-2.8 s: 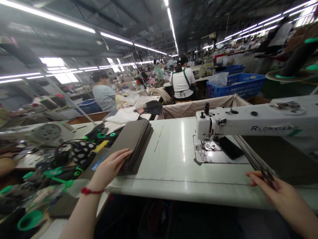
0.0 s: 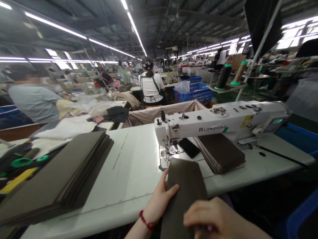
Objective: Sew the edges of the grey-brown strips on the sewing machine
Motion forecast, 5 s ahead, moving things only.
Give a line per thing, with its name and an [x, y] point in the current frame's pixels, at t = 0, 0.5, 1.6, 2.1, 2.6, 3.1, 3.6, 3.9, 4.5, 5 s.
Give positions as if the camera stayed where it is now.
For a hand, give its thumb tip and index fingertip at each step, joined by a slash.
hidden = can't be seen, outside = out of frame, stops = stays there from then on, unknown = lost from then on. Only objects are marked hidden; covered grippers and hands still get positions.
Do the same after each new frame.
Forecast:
grey-brown strip with pale backing: [185, 196] [154, 201] [161, 188] [160, 188] [158, 178] [157, 164] [155, 152] [154, 146] [154, 142] [155, 138]
small thread snips: hidden [201, 154] [174, 167] stops
left hand: [178, 184]/[170, 167] [148, 196]/[155, 179] [159, 179]/[161, 162] [158, 178]/[160, 161] unknown
right hand: outside/[187, 226] [203, 156]/[196, 152] [177, 167]/[168, 158] stops

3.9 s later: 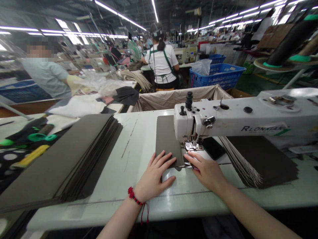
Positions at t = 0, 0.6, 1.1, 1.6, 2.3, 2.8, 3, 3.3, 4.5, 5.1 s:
grey-brown strip with pale backing: [169, 139] [169, 133] [169, 129] [169, 129] [144, 172] [159, 206] [170, 194] [177, 190] [178, 204] outside
small thread snips: [191, 166] [193, 166] [192, 166] [192, 166] [198, 166] [237, 233] [236, 237] [232, 221] [219, 214] [250, 208]
right hand: [197, 167]/[185, 155] [197, 167]/[185, 155] [197, 167]/[185, 156] [196, 167]/[185, 156] [201, 170]/[192, 161] [236, 231]/[232, 238] outside [231, 227]/[232, 231] [222, 216]/[210, 200] [240, 222]/[238, 220]

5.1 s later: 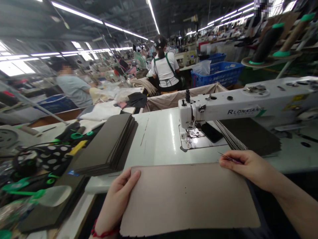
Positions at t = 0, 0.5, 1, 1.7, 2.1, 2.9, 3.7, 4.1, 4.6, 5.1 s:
grey-brown strip with pale backing: [188, 199] [188, 200] [188, 198] [187, 190] [187, 189] [187, 189] [187, 189] [179, 185] [105, 132] [103, 140]
small thread snips: [229, 158] [228, 159] [228, 160] [193, 163] [196, 162] [202, 160] [197, 164] [210, 156] [214, 163] [250, 151]
left hand: [139, 175]/[142, 171] [140, 174]/[144, 169] [143, 174]/[146, 172] [158, 170]/[157, 178] [158, 170]/[157, 177] [158, 170]/[156, 178] [157, 169]/[157, 177] [147, 164]/[148, 171] [93, 152]/[100, 142] [124, 165]/[123, 153]
right hand: [222, 165]/[222, 168] [221, 164]/[222, 169] [221, 165]/[220, 168] [192, 165]/[193, 167] [194, 164]/[197, 167] [199, 165]/[202, 163] [198, 165]/[201, 167] [206, 158]/[208, 156] [210, 165]/[210, 164] [247, 150]/[244, 137]

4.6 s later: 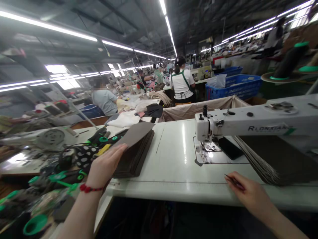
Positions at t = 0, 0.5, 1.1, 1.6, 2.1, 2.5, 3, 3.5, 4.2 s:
grey-brown strip with pale backing: [130, 138] [127, 145] stops
grey-brown strip with pale backing: [278, 155] [277, 152] [229, 198] [198, 189] [198, 182] [199, 179] [199, 179] [199, 176] [195, 160]
small thread snips: [235, 181] [279, 174] [235, 165] [207, 160] [210, 161] stops
left hand: [121, 155]/[127, 147] [144, 170]/[145, 158] [215, 179]/[203, 160] [188, 181]/[194, 169] [196, 169]/[195, 156] [197, 169]/[197, 155] [197, 168]/[198, 155] [196, 166]/[197, 153] [196, 165]/[197, 153]
right hand: [229, 184]/[229, 183] [276, 172]/[271, 157] outside [213, 163]/[204, 153] stops

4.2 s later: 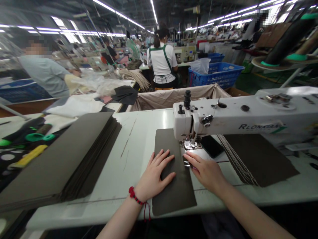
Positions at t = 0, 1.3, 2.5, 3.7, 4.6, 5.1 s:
grey-brown strip with pale backing: [171, 166] [167, 131] [167, 129] [149, 190] [179, 190] [178, 190]
small thread snips: [189, 164] [190, 165] [191, 164] [234, 206] [230, 212] [231, 208]
left hand: [173, 173]/[175, 156] [174, 172]/[173, 153] [174, 172]/[173, 154] [140, 209]/[145, 190] [165, 212]/[169, 188] [164, 211]/[169, 187]
right hand: [195, 167]/[184, 155] [195, 167]/[184, 155] [195, 166]/[185, 155] [227, 204]/[219, 198] [229, 219]/[229, 223] [233, 213]/[233, 221]

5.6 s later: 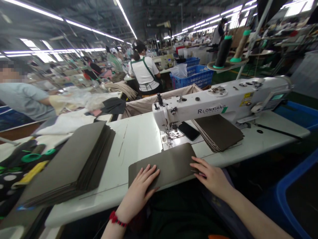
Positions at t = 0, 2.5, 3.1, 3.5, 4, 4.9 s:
grey-brown strip with pale backing: [164, 167] [71, 158] [64, 161] stops
grey-brown strip with pale backing: [220, 131] [219, 130] [181, 179] [158, 175] [163, 172] [163, 168]
small thread snips: [198, 173] [223, 150] [192, 150] [175, 150] stops
left hand: [154, 187]/[159, 171] [105, 147]/[106, 138] [174, 166]/[166, 152] [158, 171]/[161, 157] [164, 160]/[165, 147] [163, 159]/[164, 146]
right hand: [197, 174]/[192, 166] [222, 147]/[216, 137] unknown

